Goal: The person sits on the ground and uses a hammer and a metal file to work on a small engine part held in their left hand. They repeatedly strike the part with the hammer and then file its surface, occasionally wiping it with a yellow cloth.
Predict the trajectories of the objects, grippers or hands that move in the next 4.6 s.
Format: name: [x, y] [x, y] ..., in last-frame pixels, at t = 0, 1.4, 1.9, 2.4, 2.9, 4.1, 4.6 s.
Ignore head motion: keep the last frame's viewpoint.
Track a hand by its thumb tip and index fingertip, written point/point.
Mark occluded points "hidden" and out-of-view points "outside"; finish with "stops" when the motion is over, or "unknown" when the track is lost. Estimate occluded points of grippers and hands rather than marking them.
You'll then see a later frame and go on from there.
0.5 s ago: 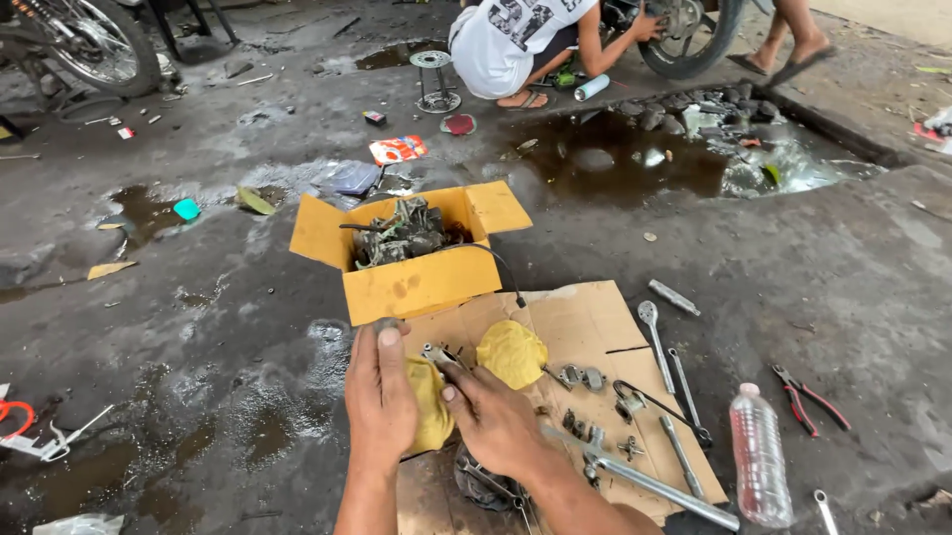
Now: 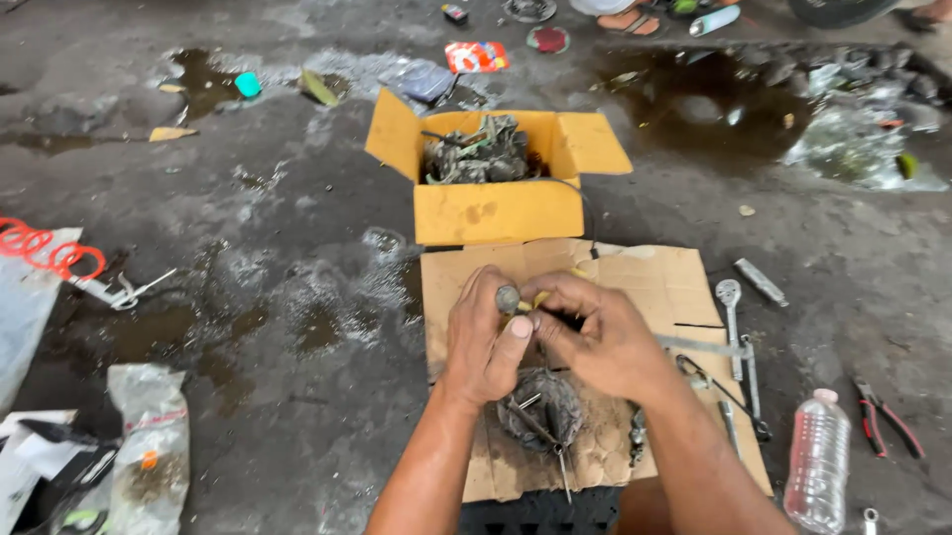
small metal engine valve: [507, 299] [536, 350] [514, 323] [492, 319] [512, 314] [552, 290] [546, 301]
flat metal file: [640, 334] hidden [608, 336] [668, 313] [613, 346] [620, 344] [636, 347]
yellow cloth: [530, 303] [473, 343] [542, 385] [529, 388] [539, 380] [550, 370] [550, 387]
left hand: [526, 325]/[517, 306] [547, 373]/[537, 346] [521, 342]/[527, 323] [504, 329]/[515, 307] [544, 325]/[524, 326] [558, 305]/[565, 292] [550, 308]/[541, 319]
right hand: [532, 317]/[523, 292] [547, 361]/[533, 345] [561, 317]/[549, 303] [608, 291]/[606, 254] [597, 312]/[593, 299] [621, 356]/[610, 296] [633, 372]/[615, 324]

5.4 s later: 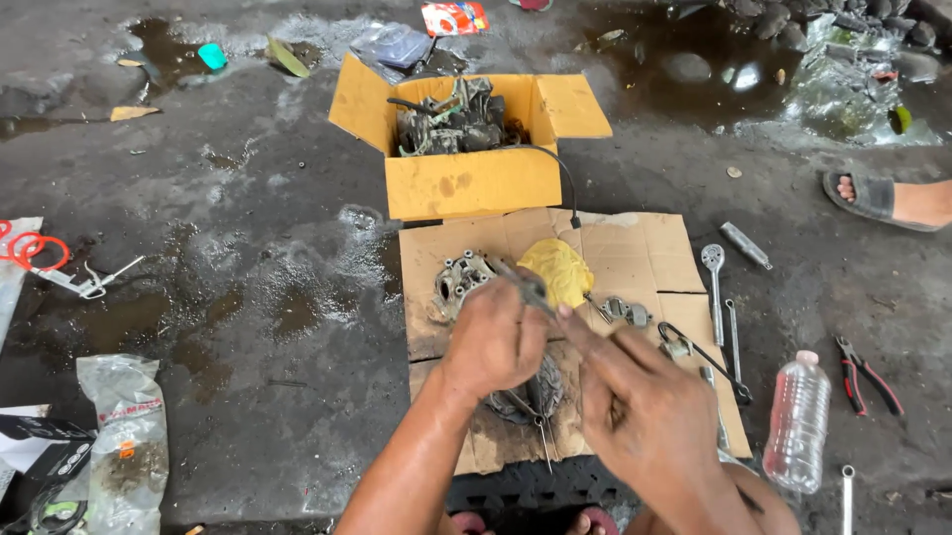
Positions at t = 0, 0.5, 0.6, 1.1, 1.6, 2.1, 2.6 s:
small metal engine valve: [531, 287] [519, 297] [531, 305] [559, 330] [574, 340] [570, 332] [578, 338]
flat metal file: [595, 336] [638, 336] [630, 331] [621, 329] [639, 331] [649, 324] [635, 331]
left hand: [527, 301]/[532, 307] [531, 305]/[526, 301] [543, 317]/[534, 316] [565, 336]/[554, 346] [572, 353]/[565, 357] [570, 348]/[563, 351] [582, 353]/[567, 359]
right hand: [601, 362]/[565, 310] [601, 343]/[597, 316] [584, 341]/[581, 316] [582, 334]/[580, 338] [594, 342]/[590, 340] [602, 338]/[595, 341] [591, 343]/[588, 341]

